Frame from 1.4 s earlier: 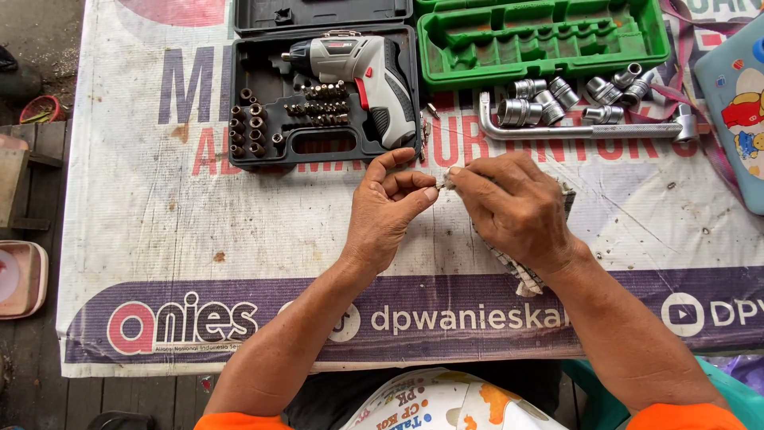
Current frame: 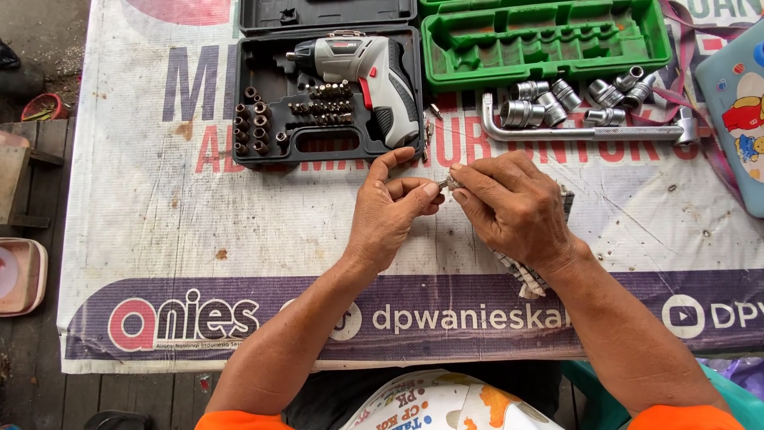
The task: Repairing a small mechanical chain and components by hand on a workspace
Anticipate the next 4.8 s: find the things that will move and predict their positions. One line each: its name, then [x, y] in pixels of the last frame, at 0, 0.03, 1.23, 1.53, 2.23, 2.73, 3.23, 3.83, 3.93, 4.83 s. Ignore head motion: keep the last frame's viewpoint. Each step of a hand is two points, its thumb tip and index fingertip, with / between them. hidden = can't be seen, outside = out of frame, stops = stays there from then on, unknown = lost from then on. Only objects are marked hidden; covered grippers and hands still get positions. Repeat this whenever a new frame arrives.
left hand: [434, 186]/[412, 152] [435, 186]/[412, 152] [442, 194]/[415, 148] [439, 194]/[413, 147] [448, 197]/[419, 146] [441, 187]/[421, 151] stops

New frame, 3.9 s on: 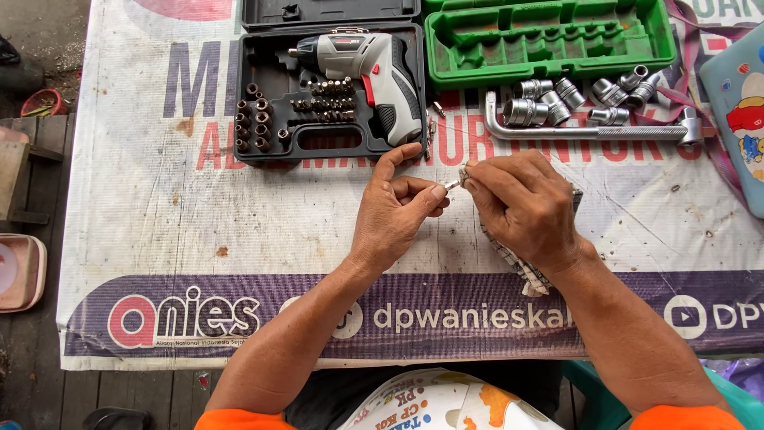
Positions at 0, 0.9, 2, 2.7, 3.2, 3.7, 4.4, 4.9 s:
right hand: [471, 175]/[467, 171] [471, 178]/[465, 177] [460, 182]/[457, 183] [463, 183]/[459, 182] [459, 184]/[455, 181] [457, 187]/[452, 185] [458, 190]/[450, 191] [466, 181]/[464, 179]

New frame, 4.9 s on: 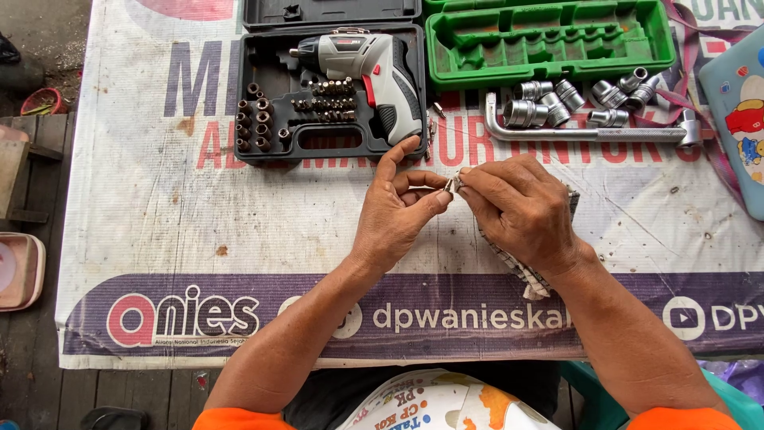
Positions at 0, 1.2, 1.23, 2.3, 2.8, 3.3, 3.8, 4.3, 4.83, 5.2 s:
left hand: [447, 195]/[414, 141] [444, 190]/[430, 144] [448, 194]/[431, 144] [446, 192]/[433, 144] [437, 187]/[418, 142] [435, 181]/[423, 146] [448, 195]/[423, 143] [437, 184]/[408, 138] [440, 188]/[410, 140] [451, 200]/[421, 139]
right hand: [465, 180]/[463, 178] [462, 185]/[452, 180] [462, 185]/[452, 180] [466, 184]/[458, 185] [464, 184]/[455, 180] [463, 185]/[456, 180] [466, 184]/[460, 181] [460, 190]/[452, 187] [459, 191]/[452, 190] [468, 182]/[464, 180]

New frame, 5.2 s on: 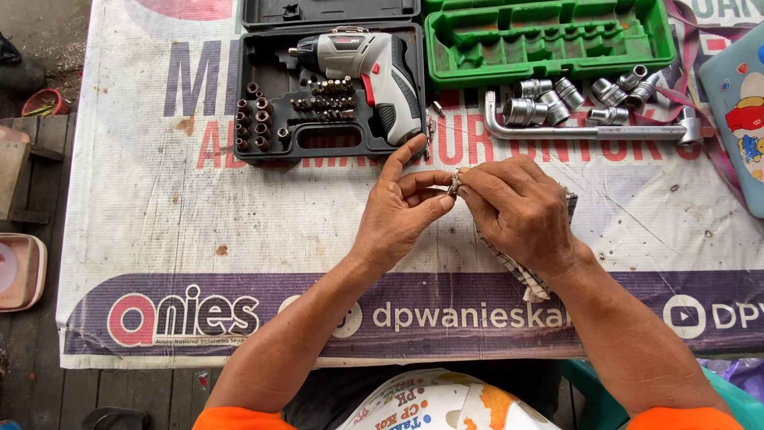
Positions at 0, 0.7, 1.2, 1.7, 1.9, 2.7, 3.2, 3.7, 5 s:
checkered cloth rag: [532, 253] [531, 253] [530, 252] [532, 253] [531, 255] [531, 266] [533, 263] [527, 268] [470, 234]
small silver screwdriver bit: [451, 191] [449, 189] [444, 187] [446, 186] [445, 185] [446, 182] [448, 181] [442, 182] [300, 106]
left hand: [451, 199]/[420, 138] [451, 195]/[427, 138] [437, 181]/[426, 142] [445, 191]/[417, 135] [444, 190]/[411, 132] [435, 178]/[405, 122] [439, 175]/[415, 136] [435, 180]/[407, 133] [294, 111]/[265, 73]
right hand: [467, 180]/[463, 178] [459, 184]/[452, 177] [460, 184]/[452, 175] [463, 183]/[456, 174] [462, 183]/[455, 176] [463, 183]/[459, 178] [462, 180]/[457, 176] [457, 185]/[454, 180] [410, 167]/[404, 160]

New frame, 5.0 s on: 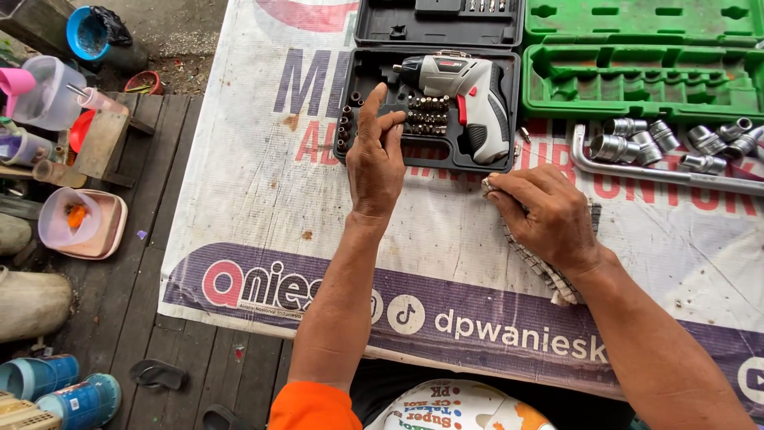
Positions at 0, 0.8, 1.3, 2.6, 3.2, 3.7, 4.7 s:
checkered cloth rag: [547, 260] [563, 262] [586, 270] [607, 277] stops
small silver screwdriver bit: [516, 167] [516, 167] [516, 167] hidden hidden [538, 190] [532, 198]
dark metal screwdriver bit: [525, 134] [525, 134] [525, 134] [527, 146] [532, 167] [538, 180] [545, 181]
left hand: [396, 124]/[382, 89] [410, 130]/[402, 97] [466, 156]/[475, 135] [514, 153]/[552, 104] [523, 174]/[562, 139] [526, 191]/[565, 152] [512, 178]/[571, 133]
right hand: [495, 188]/[491, 181] [507, 183]/[506, 176] [549, 179]/[550, 165] [564, 193]/[569, 179] [562, 190]/[568, 174] [566, 188]/[571, 174] [562, 193]/[572, 177]

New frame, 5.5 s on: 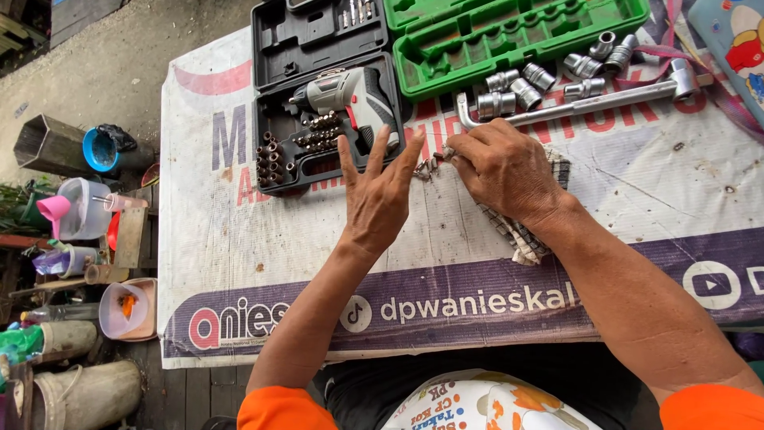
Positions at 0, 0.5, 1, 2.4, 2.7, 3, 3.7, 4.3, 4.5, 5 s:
checkered cloth rag: [521, 225] [521, 224] [521, 223] [494, 219] stops
left hand: [399, 173]/[420, 133] [416, 165]/[434, 134] [415, 163]/[422, 131] [421, 171]/[425, 160] [422, 172]/[426, 160] [410, 166]/[402, 145] [413, 170]/[391, 137] [420, 175]/[400, 135] stops
right hand: [457, 160]/[451, 143] [455, 157]/[453, 141] [456, 153]/[448, 139] [431, 165]/[414, 162] [430, 166]/[415, 161] [430, 168]/[418, 166] [429, 169]/[416, 168] [431, 163]/[419, 161] [429, 165]/[417, 162] [436, 160]/[423, 156]

